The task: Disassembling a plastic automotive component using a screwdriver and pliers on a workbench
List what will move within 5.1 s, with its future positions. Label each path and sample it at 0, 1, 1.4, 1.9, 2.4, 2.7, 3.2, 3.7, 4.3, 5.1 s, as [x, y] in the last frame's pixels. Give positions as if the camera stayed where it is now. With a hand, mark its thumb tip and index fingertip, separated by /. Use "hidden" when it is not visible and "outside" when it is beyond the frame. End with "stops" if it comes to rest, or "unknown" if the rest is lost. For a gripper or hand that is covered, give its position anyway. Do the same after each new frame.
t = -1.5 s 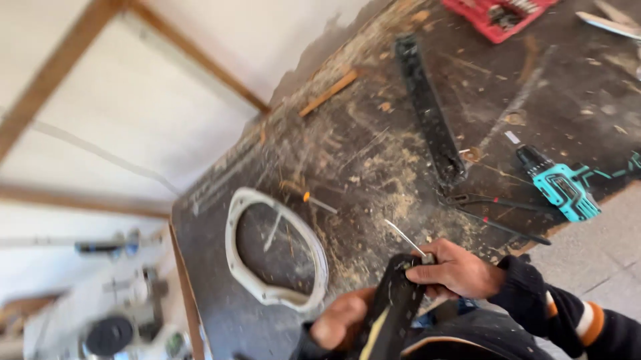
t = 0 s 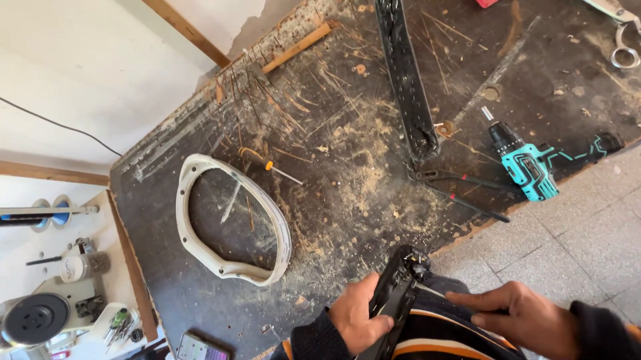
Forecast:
black padded plastic part with exposed yellow foam: [393, 305] [390, 309] [393, 313] [396, 312] [412, 317] [403, 311] [411, 319] [395, 314] [391, 309] [395, 304]
screwdriver with long metal shaft and dark handle: [453, 300] [447, 312] [449, 316] [454, 316] [450, 325] [464, 321] [464, 328] [449, 320] [454, 306] [449, 323]
left hand: [391, 321]/[386, 300] [390, 322]/[382, 304] [393, 326]/[382, 312] [395, 325]/[382, 311] [416, 340]/[409, 312] [401, 328]/[389, 309] [407, 334]/[395, 319] [398, 331]/[384, 312] [384, 347]/[385, 318] [385, 331]/[371, 321]
right hand: [470, 320]/[446, 300] [470, 331]/[441, 307] [475, 335]/[446, 312] [478, 335]/[450, 313] [481, 356]/[448, 320] [488, 348]/[460, 316] outside/[463, 322] [475, 342]/[446, 316] [474, 333]/[449, 301] [478, 349]/[448, 318]

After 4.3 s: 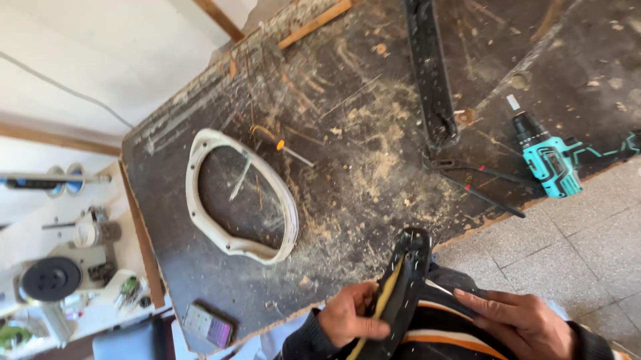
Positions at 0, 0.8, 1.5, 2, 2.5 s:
black padded plastic part with exposed yellow foam: [396, 295] [400, 290] [413, 291] [398, 291] [403, 289]
screwdriver with long metal shaft and dark handle: [461, 297] [454, 313] [444, 307] [454, 313] [457, 313]
left hand: [387, 332]/[389, 304] [389, 316]/[376, 305] [405, 322]/[380, 279] [389, 319]/[365, 311] [393, 318]/[384, 295]
right hand: [479, 324]/[456, 291] [481, 340]/[453, 308] [459, 326]/[434, 300] [479, 345]/[451, 309] [478, 346]/[452, 311]

